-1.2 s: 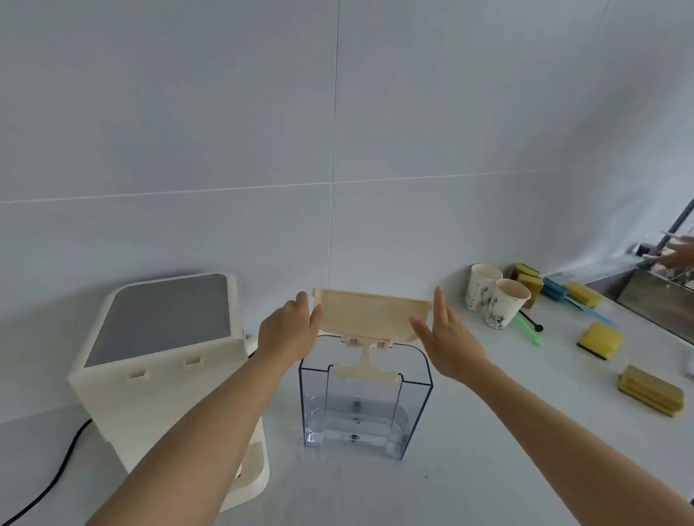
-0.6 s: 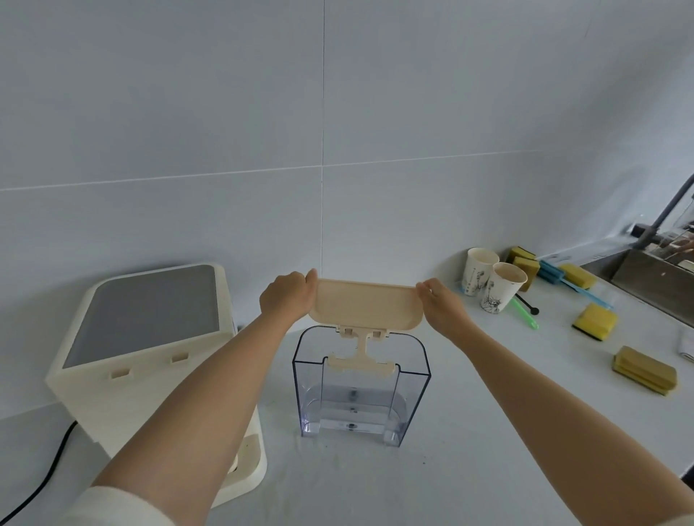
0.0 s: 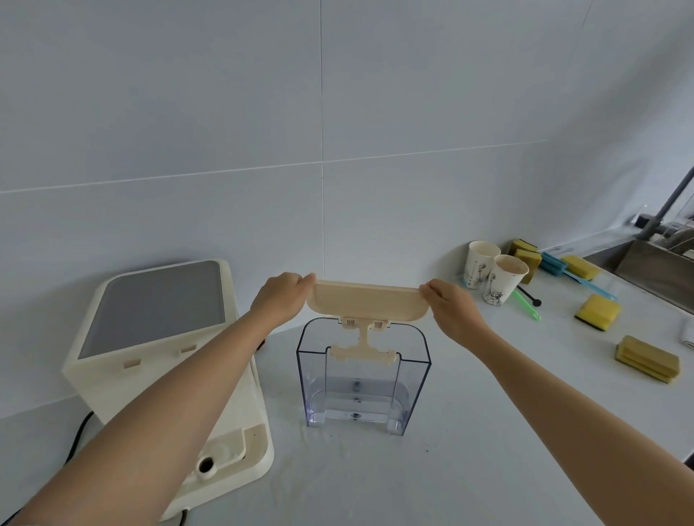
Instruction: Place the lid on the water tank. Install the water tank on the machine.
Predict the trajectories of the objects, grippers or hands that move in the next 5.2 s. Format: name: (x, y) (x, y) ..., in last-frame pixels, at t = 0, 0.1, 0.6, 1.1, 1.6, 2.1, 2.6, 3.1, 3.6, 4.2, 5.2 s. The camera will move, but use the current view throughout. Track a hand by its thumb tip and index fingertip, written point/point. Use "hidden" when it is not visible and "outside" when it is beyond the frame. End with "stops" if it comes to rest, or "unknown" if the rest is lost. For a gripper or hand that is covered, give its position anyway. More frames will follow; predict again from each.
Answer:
cream plastic tank lid: (367, 303) (365, 307) (361, 334) (362, 338) (362, 339) (365, 339) (363, 339) (363, 353) (348, 355) (354, 350) (351, 346)
clear plastic water tank: (361, 383) (361, 383) (361, 383) (361, 383) (361, 383) (361, 383) (362, 389) (366, 410) (343, 417) (349, 463) (352, 399)
left hand: (310, 274)/(298, 297) (308, 283)/(296, 309) (309, 324)/(288, 351) (306, 336)/(293, 358) (303, 338)/(292, 358) (321, 340)/(289, 352) (331, 336)/(318, 353) (331, 323)/(338, 331) (340, 317)/(353, 323) (386, 409)/(349, 385) (319, 369)/(311, 324)
right hand: (422, 284)/(432, 306) (424, 292)/(431, 314) (416, 337)/(407, 333) (413, 348)/(406, 336) (413, 347)/(404, 337) (404, 319)/(409, 299) (393, 333)/(396, 333) (375, 365)/(401, 374) (360, 368)/(380, 395) (331, 320)/(328, 307) (373, 336)/(380, 319)

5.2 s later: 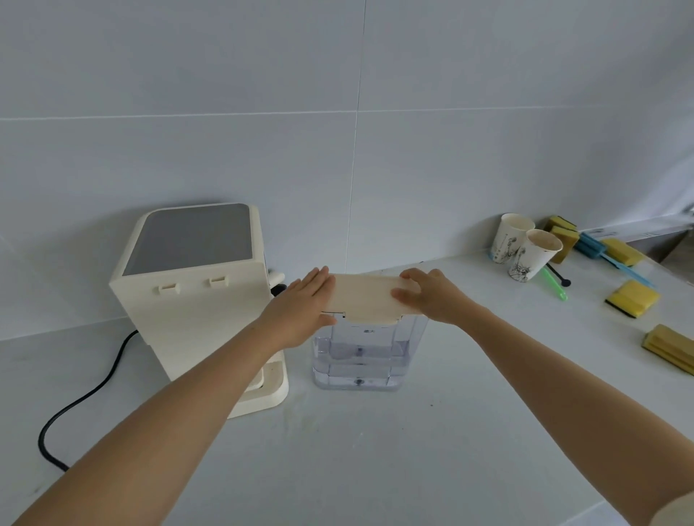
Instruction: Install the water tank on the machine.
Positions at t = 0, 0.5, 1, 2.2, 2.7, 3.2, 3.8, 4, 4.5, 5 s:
cream plastic tank lid: (369, 296) (369, 297) (372, 298) (297, 266) (202, 242) (185, 251) (196, 273) (198, 278) (202, 289) (203, 289)
clear plastic water tank: (364, 345) (364, 347) (364, 349) (299, 337) (207, 323) (189, 326) (192, 343) (195, 346) (198, 354) (201, 355)
left hand: (335, 313)/(332, 271) (343, 331)/(308, 263) (350, 354)/(323, 311) (274, 348)/(262, 319) (187, 334)/(164, 309) (163, 345)/(160, 307) (172, 354)/(154, 319) (177, 357)/(153, 338) (175, 362)/(147, 346) (176, 365)/(162, 337)
right hand: (391, 288)/(400, 274) (404, 295)/(428, 263) (389, 358)/(417, 306) (332, 348)/(350, 291) (251, 330)/(271, 281) (225, 334)/(244, 271) (231, 349)/(251, 291) (231, 353)/(254, 295) (237, 358)/(258, 304) (238, 361)/(258, 309)

